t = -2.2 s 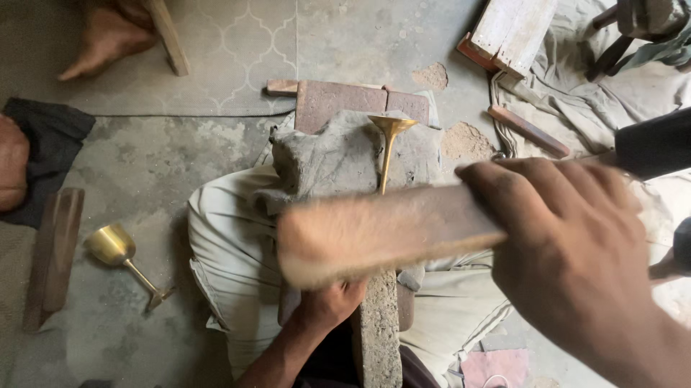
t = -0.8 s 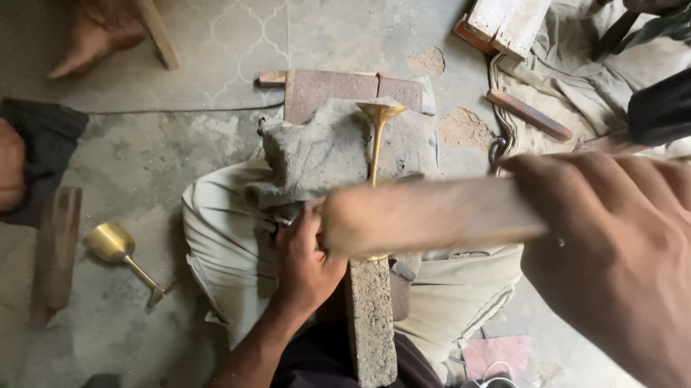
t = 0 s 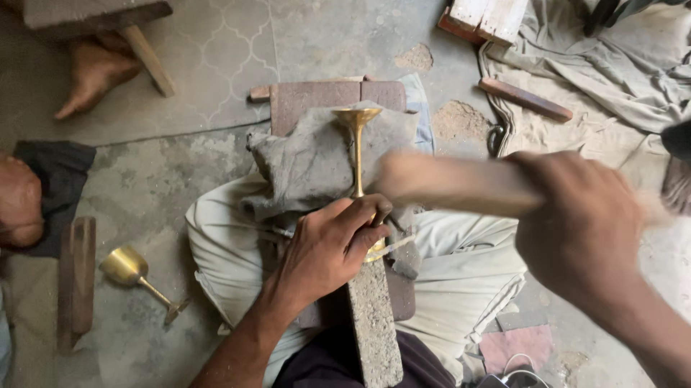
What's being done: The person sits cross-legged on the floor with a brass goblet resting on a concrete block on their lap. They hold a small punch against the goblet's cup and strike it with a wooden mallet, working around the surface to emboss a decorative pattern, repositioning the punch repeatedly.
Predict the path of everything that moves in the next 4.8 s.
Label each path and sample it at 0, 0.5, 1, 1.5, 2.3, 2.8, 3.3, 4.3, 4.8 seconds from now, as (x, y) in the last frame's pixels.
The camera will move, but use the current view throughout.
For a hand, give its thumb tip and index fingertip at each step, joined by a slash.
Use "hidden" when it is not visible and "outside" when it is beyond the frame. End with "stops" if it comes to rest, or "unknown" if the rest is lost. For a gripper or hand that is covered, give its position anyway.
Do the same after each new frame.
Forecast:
wooden mallet stick: (513, 189) (529, 189) (539, 188) (535, 184) (461, 168) (477, 169) (514, 203) (534, 246) (578, 241)
small metal punch: (380, 212) (361, 230) (372, 234) (356, 204) (369, 203) (378, 206) (380, 218) (402, 228) (398, 227)
left hand: (385, 232)/(380, 207) (370, 249)/(362, 227) (372, 255)/(374, 228) (371, 221)/(362, 197) (380, 223)/(369, 199) (387, 225)/(380, 194) (391, 231)/(393, 201) (382, 240)/(400, 218) (393, 242)/(405, 217)
right hand: (534, 188)/(518, 161) (525, 203)/(532, 167) (524, 219)/(525, 185) (522, 219)/(555, 200) (500, 181)/(482, 155) (512, 192)/(495, 168) (540, 217)/(537, 181) (530, 252)/(538, 229) (528, 252)/(539, 239)

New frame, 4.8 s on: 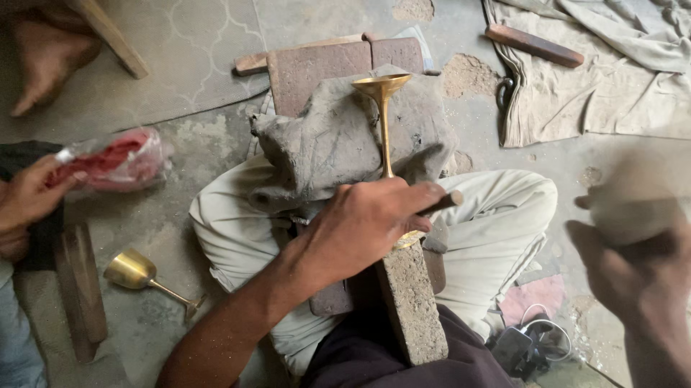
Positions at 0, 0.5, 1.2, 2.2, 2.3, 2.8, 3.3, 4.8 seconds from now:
wooden mallet stick: (637, 199) (655, 185) (660, 183) (614, 218) (658, 184) (581, 209) (503, 209) (520, 126)
small metal punch: (439, 204) (439, 210) (447, 220) (429, 228) (426, 229) (405, 233) hidden (379, 185)
left hand: (435, 221)/(447, 192) (427, 224)/(438, 199) (430, 234)/(448, 206) (423, 239)/(429, 209) (417, 241)/(430, 216) (408, 243)/(423, 214) (384, 231)/(375, 206) (397, 200)/(383, 187)
right hand: (576, 215)/(591, 200) (583, 232)/(605, 207) (587, 233)/(589, 217) (618, 234)/(607, 215) (611, 235)/(607, 218) (604, 224)/(595, 206) (540, 212)/(526, 193) (572, 124)/(520, 92)

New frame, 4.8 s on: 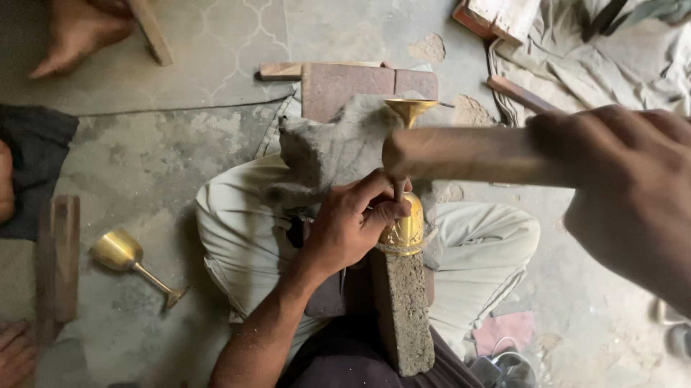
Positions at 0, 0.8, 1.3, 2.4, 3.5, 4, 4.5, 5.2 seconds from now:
wooden mallet stick: (529, 156) (534, 127) (498, 115) (489, 152) (497, 194) (529, 197) (546, 188) (549, 196)
small metal punch: (397, 192) (386, 196) (387, 199) (379, 210) hidden hidden hidden hidden
left hand: (412, 207)/(401, 195) (403, 208)/(396, 194) (403, 212)/(396, 203) (398, 221)/(391, 211) (402, 230)/(391, 212) (400, 233)/(393, 222) (419, 230)/(406, 217) (431, 216)/(417, 193)
right hand: (571, 160)/(533, 127) (578, 139)/(539, 107) (548, 118)/(509, 87) (528, 146)/(488, 121) (536, 184)/(520, 159) (569, 191)/(545, 167) (584, 180)/(562, 148) (577, 187)/(568, 162)

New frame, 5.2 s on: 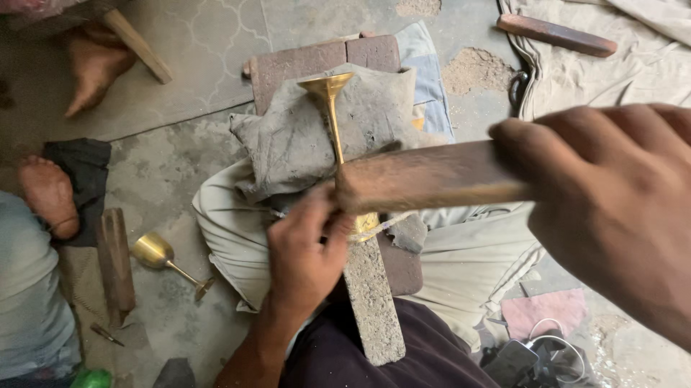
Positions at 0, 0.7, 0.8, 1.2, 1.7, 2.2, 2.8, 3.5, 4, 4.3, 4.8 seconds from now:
wooden mallet stick: (491, 172) (446, 118) (454, 137) (468, 139) (517, 128) (559, 163) (516, 200) (550, 188) (552, 180) (544, 204) (381, 163)
small metal punch: hidden (330, 208) (334, 207) (348, 202) (367, 195) (389, 173) (410, 193) (404, 193) (400, 195) (392, 197) (316, 212)
embossed brass goblet: (340, 157) (340, 157) (340, 157) (340, 157) (340, 157) (340, 157) (340, 157) (340, 157) (340, 157) (340, 157) (336, 187)
left hand: (356, 210)/(342, 187) (352, 208)/(334, 207) (352, 214)/(332, 200) (359, 211)/(346, 189) (378, 210)/(368, 186) (391, 196)/(395, 158) (385, 196)/(419, 181) (393, 217)/(404, 180) (381, 208)/(399, 183) (389, 217)/(391, 182) (329, 230)/(318, 206)
right hand: (526, 157)/(507, 129) (477, 146)/(455, 82) (492, 108)/(457, 94) (485, 113)/(477, 102) (512, 143)/(512, 98) (529, 209)/(546, 169) (532, 205)/(533, 179) (526, 218)/(536, 182) (545, 221)/(551, 180) (574, 225)/(556, 193) (347, 199)/(374, 171)

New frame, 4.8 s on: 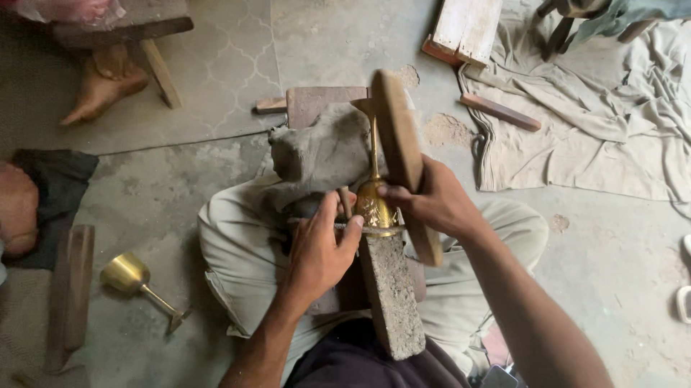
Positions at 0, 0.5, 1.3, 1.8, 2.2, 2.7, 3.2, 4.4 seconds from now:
wooden mallet stick: (405, 164) (438, 201) (439, 158) (475, 147) (526, 141) (517, 261) (483, 320) (534, 239)
small metal punch: (347, 204) (325, 194) hidden hidden (394, 185) (432, 215) (430, 251) (409, 203)
embossed brass goblet: (375, 176) (377, 142) stops
left hand: (359, 219)/(347, 199) (343, 201)/(329, 186) (367, 209)/(352, 200) (380, 211)/(370, 192) (399, 205)/(401, 175) (409, 212)/(435, 209) (414, 229)/(430, 242) (392, 215)/(408, 192)
right hand: (379, 190)/(394, 175) (413, 211)/(433, 197) (477, 167)/(464, 112) (506, 145)/(480, 116) (522, 175)/(538, 139) (502, 266)/(520, 257) (462, 292)/(492, 286) (532, 243)/(536, 225)

